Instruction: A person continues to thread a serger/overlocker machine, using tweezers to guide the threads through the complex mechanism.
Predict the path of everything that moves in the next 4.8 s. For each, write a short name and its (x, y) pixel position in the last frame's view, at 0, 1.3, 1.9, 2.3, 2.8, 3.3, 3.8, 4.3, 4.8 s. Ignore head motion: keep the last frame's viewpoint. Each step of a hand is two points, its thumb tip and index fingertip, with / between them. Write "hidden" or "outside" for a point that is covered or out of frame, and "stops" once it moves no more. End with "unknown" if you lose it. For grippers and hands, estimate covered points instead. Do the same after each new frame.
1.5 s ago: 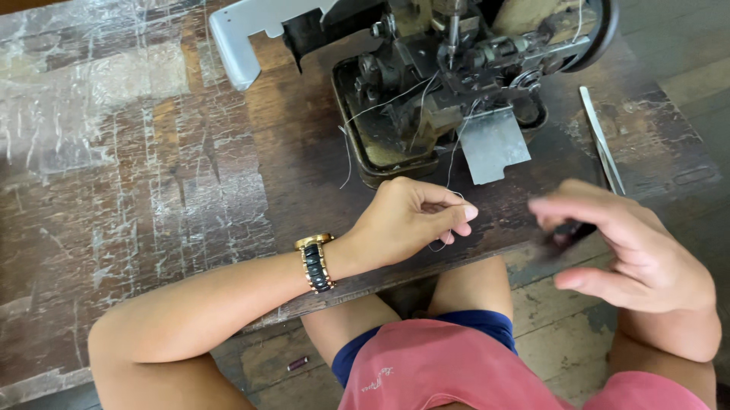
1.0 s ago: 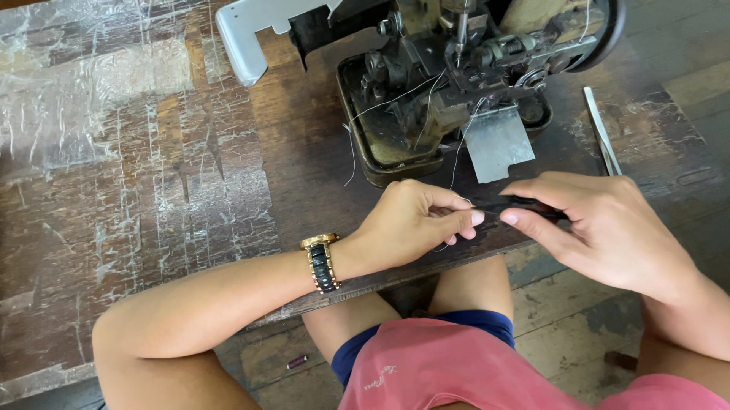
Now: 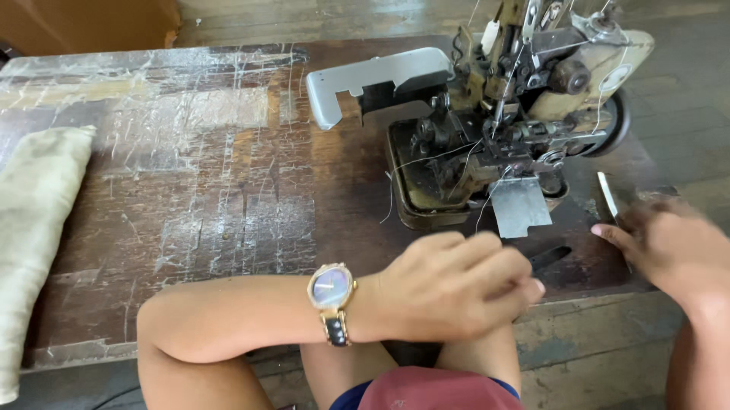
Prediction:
silver tweezers: (610, 203) (604, 224) (573, 218) (606, 225) (616, 176) (594, 166) stops
white looper thread: (485, 207) (486, 216) (482, 222) (488, 214) (483, 205) (484, 202) (489, 199) stops
left hand: (538, 286)/(514, 291) (492, 251)/(547, 261) (495, 266)/(556, 294) (508, 270)/(564, 284) (494, 364)/(480, 368) (465, 360)/(446, 370) (466, 366)/(450, 373) (459, 365)/(445, 373) (458, 363)/(447, 370)
right hand: (603, 233)/(631, 223) (547, 258)/(564, 237) (519, 253)/(526, 247) (543, 249)/(551, 241) (578, 161)/(602, 176) (559, 153)/(575, 166) (555, 155)/(573, 167) stops

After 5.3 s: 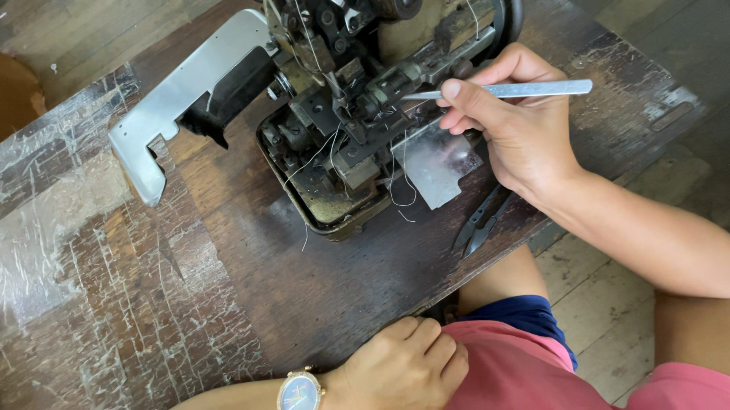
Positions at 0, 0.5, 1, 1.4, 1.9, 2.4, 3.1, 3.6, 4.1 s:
silver tweezers: (497, 91) (500, 92) (503, 93) (500, 94) (513, 97) (511, 97) (611, 211) (651, 316) (643, 330)
white looper thread: (406, 173) (406, 172) (405, 172) (405, 172) (406, 172) (405, 173) (460, 199) (505, 248) (464, 282)
left hand: (454, 361)/(446, 366) (455, 359)/(445, 368) (455, 358)/(445, 368) (455, 358)/(446, 367) (454, 360)/(446, 366) (454, 359)/(446, 363) (457, 353)/(443, 364) (462, 349)/(454, 359) (494, 355)/(495, 348)
right hand: (447, 93)/(477, 98) (453, 94)/(483, 100) (459, 95)/(488, 99) (460, 97)/(489, 101) (464, 100)/(495, 106) (461, 106)/(493, 105) (591, 219)/(619, 210) (683, 307)/(704, 282) (598, 361)/(627, 346)

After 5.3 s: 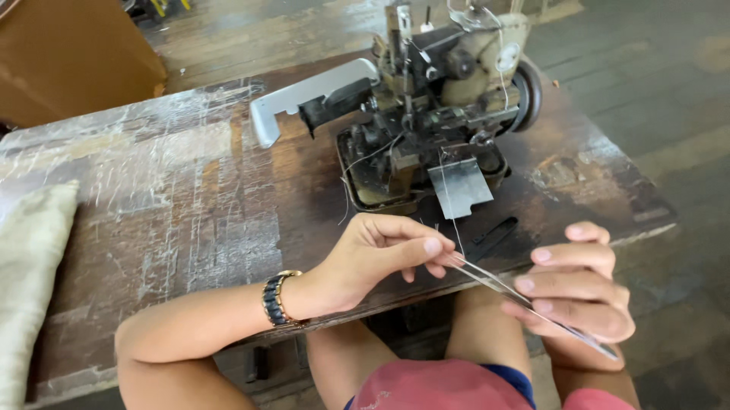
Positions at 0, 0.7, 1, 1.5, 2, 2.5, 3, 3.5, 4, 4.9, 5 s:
silver tweezers: (534, 306) (520, 306) (531, 301) (529, 293) (524, 290) (549, 258) (482, 186) (486, 179) (484, 174) stops
white looper thread: (454, 222) (445, 201) (448, 201) (443, 194) (439, 199) (441, 187) (435, 177) (441, 169) stops
left hand: (438, 253)/(453, 254) (438, 244)/(460, 233) (439, 241)/(459, 228) (433, 226)/(440, 231) (436, 236)/(443, 241) (441, 251)/(454, 230) (454, 345)/(434, 342) (461, 310)/(446, 324) (459, 301)/(436, 316) stops
right hand: (500, 307)/(536, 311) (498, 298)/(518, 315) (509, 293)/(529, 312) (502, 284)/(526, 299) (492, 284)/(513, 295) (507, 238)/(522, 259) (467, 193)/(484, 200) (472, 182)/(489, 193) (472, 180)/(482, 185) (468, 177)/(488, 188) (469, 176)/(490, 188)

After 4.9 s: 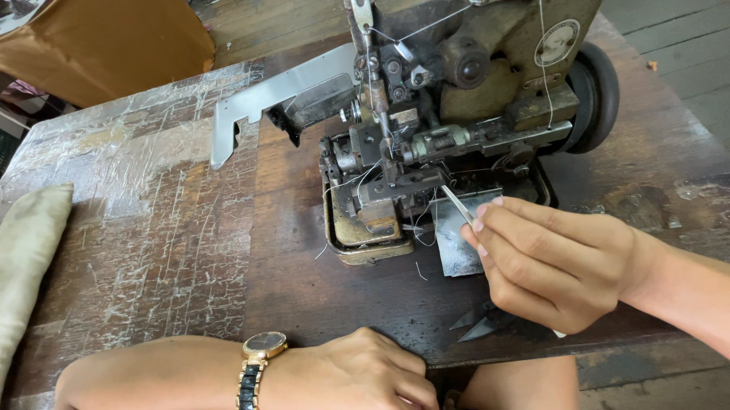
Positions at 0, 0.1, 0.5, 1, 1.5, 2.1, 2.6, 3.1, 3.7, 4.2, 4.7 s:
silver tweezers: (486, 239) (487, 239) (487, 240) (486, 239) (485, 239) (483, 239) (560, 243) (575, 218) (585, 397) outside (690, 137)
white looper thread: (422, 222) (423, 222) (425, 223) (424, 223) (422, 223) (422, 223) (424, 224) (424, 223) (433, 285) (407, 301) (420, 292)
left hand: outside outside outside outside outside outside outside outside (408, 347)/(442, 350) (418, 395)/(429, 379) outside
right hand: (461, 243)/(491, 261) (463, 242)/(494, 262) (466, 243)/(492, 260) (465, 244)/(490, 261) (461, 244)/(488, 260) (460, 239)/(487, 255) (475, 233)/(491, 245) (493, 195)/(501, 214) outside outside (676, 181)/(664, 178)

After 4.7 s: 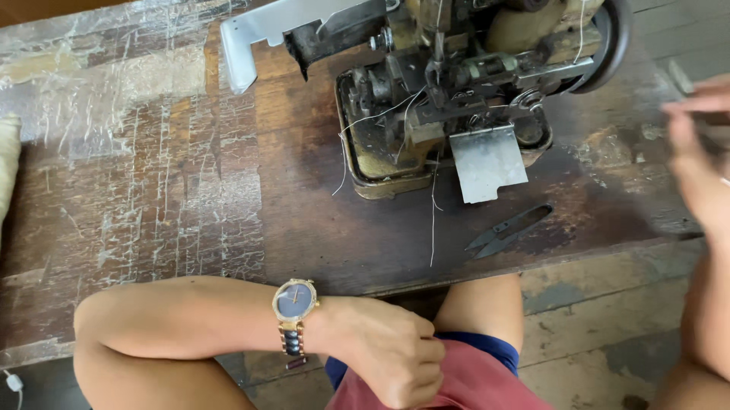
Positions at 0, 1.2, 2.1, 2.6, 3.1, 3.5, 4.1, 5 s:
silver tweezers: (682, 80) (668, 118) stops
silver hinged cover plate: (274, 20) (274, 20) (274, 20) (274, 20) (274, 20) outside (417, 44) (417, 44)
white needle thread: (365, 118) hidden (380, 160) (344, 161) (435, 87) hidden hidden (496, 137)
left hand: (443, 388)/(412, 386) (499, 307)/(471, 328) (325, 117)/(314, 130) (200, 133)/(216, 151) (368, 51)/outside outside outside (323, 81)/(352, 85)
right hand: (664, 120)/(658, 117) (717, 153)/(682, 129) (420, 43)/(463, 105) (412, 49)/(422, 74) (541, 30)/(490, 11) (505, 104)/(468, 110) (657, 50)/(627, 81) (511, 120)/(467, 115)

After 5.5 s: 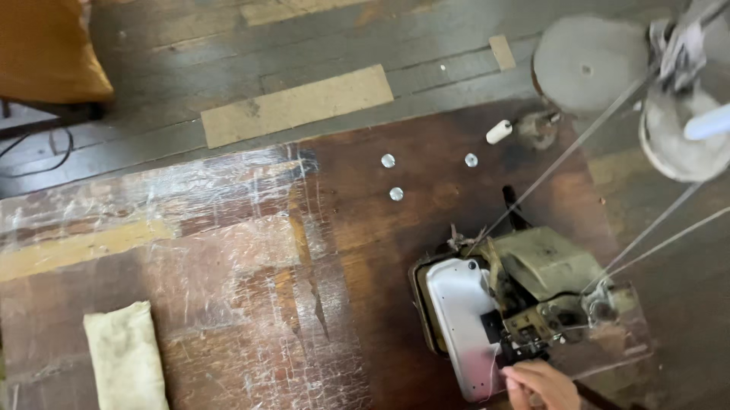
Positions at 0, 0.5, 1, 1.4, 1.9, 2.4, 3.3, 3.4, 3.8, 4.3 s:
white needle thread: (494, 362) (510, 372) (535, 387) (530, 394) outside outside (506, 384) (504, 382) (500, 376) (493, 369)
dark machine handwheel: (596, 315) (596, 315) (596, 315) (596, 315) (596, 315) (596, 315) (631, 344) (604, 308) (597, 306) (612, 318)
right hand: (511, 379)/(506, 376) (488, 382)/(486, 378) (538, 397)/(541, 401) (537, 398)/(543, 403) outside (617, 380)/(609, 376) (644, 313)/(599, 287) (609, 264)/(601, 287) (580, 267)/(583, 297) (625, 290)/(595, 272)

